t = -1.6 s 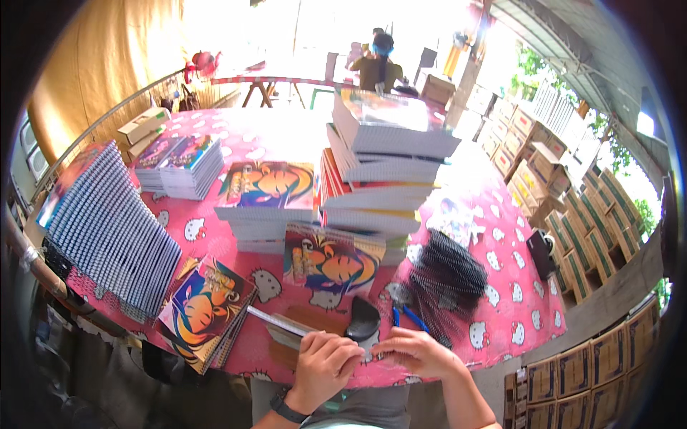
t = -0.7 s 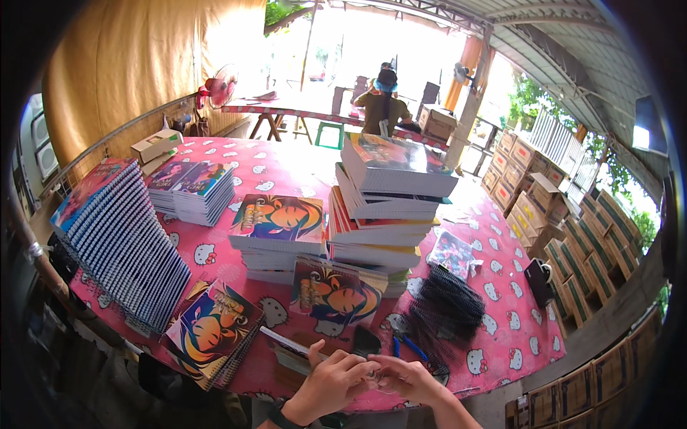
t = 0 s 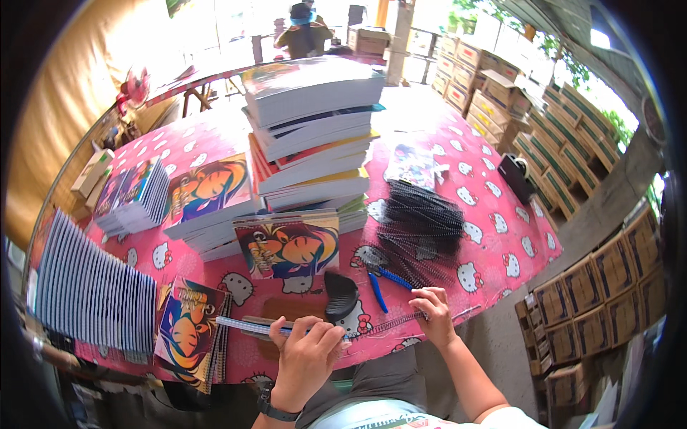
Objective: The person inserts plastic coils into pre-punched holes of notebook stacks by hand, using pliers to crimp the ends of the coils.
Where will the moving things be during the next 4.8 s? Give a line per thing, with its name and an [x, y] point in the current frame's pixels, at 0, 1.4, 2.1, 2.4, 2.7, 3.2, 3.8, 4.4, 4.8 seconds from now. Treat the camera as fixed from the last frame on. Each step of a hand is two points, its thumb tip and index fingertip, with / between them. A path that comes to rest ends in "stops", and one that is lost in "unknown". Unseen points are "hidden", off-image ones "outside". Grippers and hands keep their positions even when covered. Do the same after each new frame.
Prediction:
black rubber pad: [340, 295] [340, 295] [340, 295] [340, 295] [337, 299] [367, 325] [348, 320] [355, 313] [369, 322]
black spiral coil: [386, 324] [396, 334] [388, 339] [389, 330] [388, 337] [385, 333] [383, 330] [383, 335] [391, 339]
left hand: [342, 343]/[342, 335] [339, 339]/[334, 331] [339, 340]/[340, 330] [346, 340]/[346, 330] [347, 336]/[344, 330] [340, 334]/[340, 324] [333, 334]/[332, 324] [335, 336]/[332, 329] [329, 338]/[317, 324]
right hand: [418, 312]/[414, 303] [422, 279]/[429, 270] [367, 345]/[368, 334] [357, 307]/[351, 282] [344, 319]/[333, 285] [394, 305]/[361, 307] [369, 316]/[337, 314] [368, 311]/[345, 307] [380, 325]/[353, 314]

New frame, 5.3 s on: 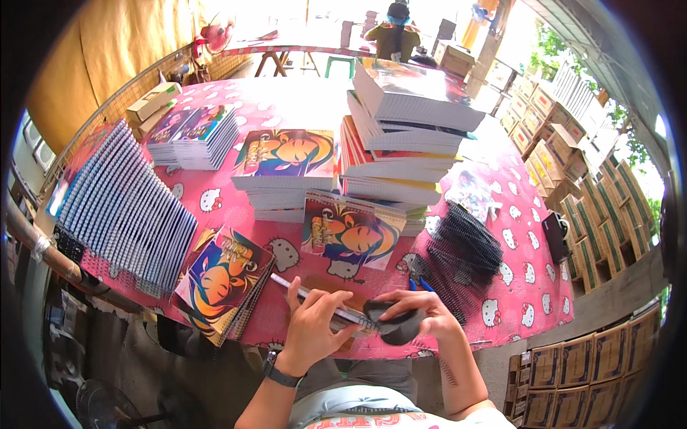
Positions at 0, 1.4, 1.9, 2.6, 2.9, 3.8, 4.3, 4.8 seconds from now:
Glam Girl notebook: [322, 307] [344, 313] [346, 312] [348, 315] [351, 314] [363, 315] [215, 280] [212, 281]
Glam Girl notebook: [351, 231] [351, 231] [351, 231] [351, 231] [351, 231] [351, 231] [351, 232] [372, 251]
black rubber pad: [394, 321] [372, 300] [353, 289] [351, 283] stops
black spiral coil: [413, 343] [399, 329] [383, 319] [366, 313] [365, 302] [368, 302] hidden hidden
left hand: [357, 325]/[350, 296] [327, 304]/[293, 267] [327, 303]/[293, 266] [320, 298]/[307, 271] [354, 310]/[349, 295] [356, 304]/[353, 292] [181, 301]/[169, 298] [284, 275]/[257, 243]
right hand: [405, 320]/[384, 306] [373, 297]/[361, 288] [363, 282]/[349, 281] [361, 296]/[358, 265] [359, 316]/[366, 294] [369, 313]/[372, 284] [386, 235]/[391, 228] [424, 268]/[430, 263]

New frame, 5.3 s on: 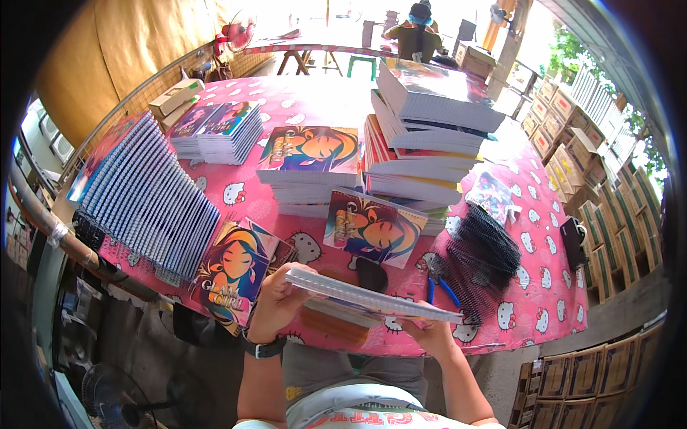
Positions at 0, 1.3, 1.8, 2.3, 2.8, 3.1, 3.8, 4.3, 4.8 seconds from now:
Glam Girl notebook: [367, 298] [339, 300] [328, 301] stops
black spiral coil: hidden [470, 271] [503, 276] [449, 327] [435, 328] [432, 331] [429, 340] [432, 336] [425, 339]
left hand: [314, 291]/[313, 276] [288, 266]/[294, 274] [271, 270]/[278, 253] [380, 319]/[389, 309] [382, 324]/[387, 318] [379, 330]/[382, 327] [379, 325]/[385, 322] [379, 325]/[385, 323] [384, 325]/[389, 318]
right hand: [398, 324]/[400, 315] [465, 260]/[468, 257] [501, 256]/[501, 238] [422, 324]/[419, 309] [407, 328]/[405, 314] [405, 332]/[398, 322] [404, 341]/[400, 333] [404, 331]/[397, 317] [397, 334]/[397, 315]

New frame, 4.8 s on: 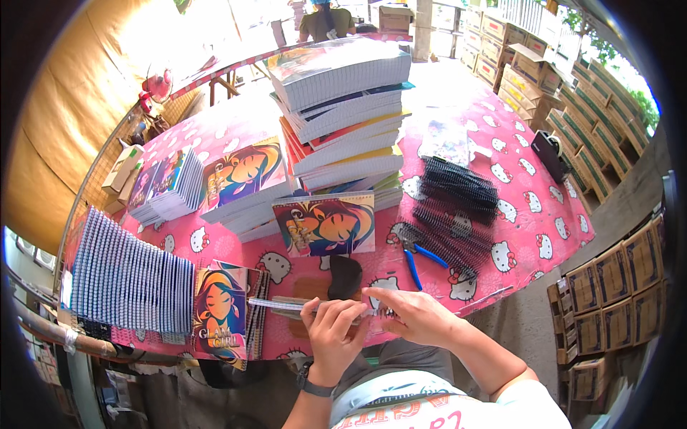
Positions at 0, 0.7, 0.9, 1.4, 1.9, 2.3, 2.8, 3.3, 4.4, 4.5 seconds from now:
black rubber pad: [345, 277] [345, 277] [345, 277] [345, 277] [342, 273] [362, 275] [400, 296] [396, 298] [369, 309] [368, 308]
left hand: [366, 317]/[366, 310] [368, 312]/[366, 308] [364, 314]/[365, 307] [372, 324]/[372, 313] [370, 322]/[374, 316] [370, 321]/[373, 315] [367, 316]/[367, 310] [365, 317]/[365, 308] [343, 322]/[335, 296] [342, 321]/[334, 295]
right hand: [383, 321]/[375, 303] [381, 325]/[376, 310] [381, 326]/[375, 310] [387, 322]/[382, 311] [361, 283]/[350, 259] [362, 287]/[353, 262] [414, 283]/[386, 281] [406, 288]/[378, 288] [384, 311]/[362, 298] [383, 315]/[361, 302]

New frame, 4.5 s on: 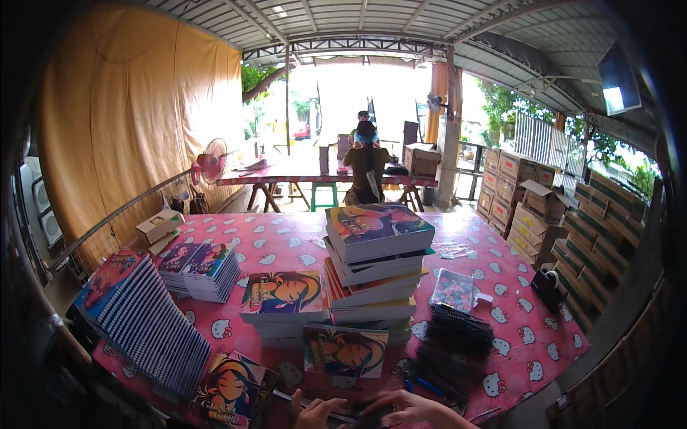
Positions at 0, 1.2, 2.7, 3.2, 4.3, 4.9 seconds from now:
Glam Girl notebook: [322, 410] [321, 412] [309, 409] [300, 407] [326, 415] [363, 426]
black rubber pad: [372, 414] [358, 410] [348, 399] [338, 401] [349, 402] [349, 399]
black spiral coil: hidden hidden [329, 414] [314, 409] [333, 413] [368, 411]
left hand: [346, 424]/[345, 403] [317, 415]/[317, 411] [276, 399]/[274, 382] [265, 400]/[272, 387] [295, 399]/[294, 393] [364, 414]/[361, 406]
right hand: [382, 422]/[364, 412] [358, 422]/[348, 406] [340, 405]/[331, 397] [328, 400]/[321, 395] [348, 407]/[350, 388] [365, 422]/[375, 405]

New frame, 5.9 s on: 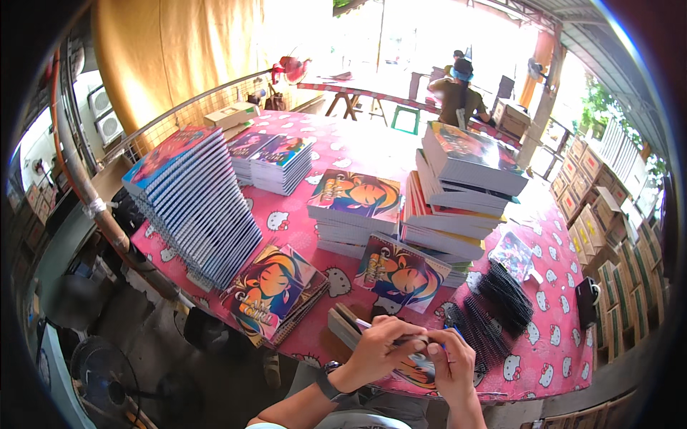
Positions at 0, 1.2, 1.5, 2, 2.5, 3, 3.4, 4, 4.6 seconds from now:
Glam Girl notebook: [403, 356] [273, 287] stops
Glam Girl notebook: [403, 275] [400, 278] [387, 318] [383, 320] [358, 322] [369, 328] [367, 331] [366, 334] [369, 318]
black spiral coil: hidden hidden hidden hidden hidden hidden [478, 337] [492, 327] [460, 360]
left hand: [418, 338]/[420, 331] [336, 302]/[313, 261] [336, 311]/[341, 285] [338, 303]/[340, 287] [332, 309]/[329, 292] [325, 296]/[322, 287] [327, 295]/[327, 297] [325, 296]/[328, 292] [398, 361]/[418, 347]
right hand: [427, 345]/[428, 337] [419, 311]/[421, 303] [410, 354]/[411, 342] [388, 362]/[394, 353] [396, 350]/[392, 337] [396, 345]/[397, 340] [457, 333]/[465, 328] [490, 318]/[492, 312] [444, 354]/[441, 335]

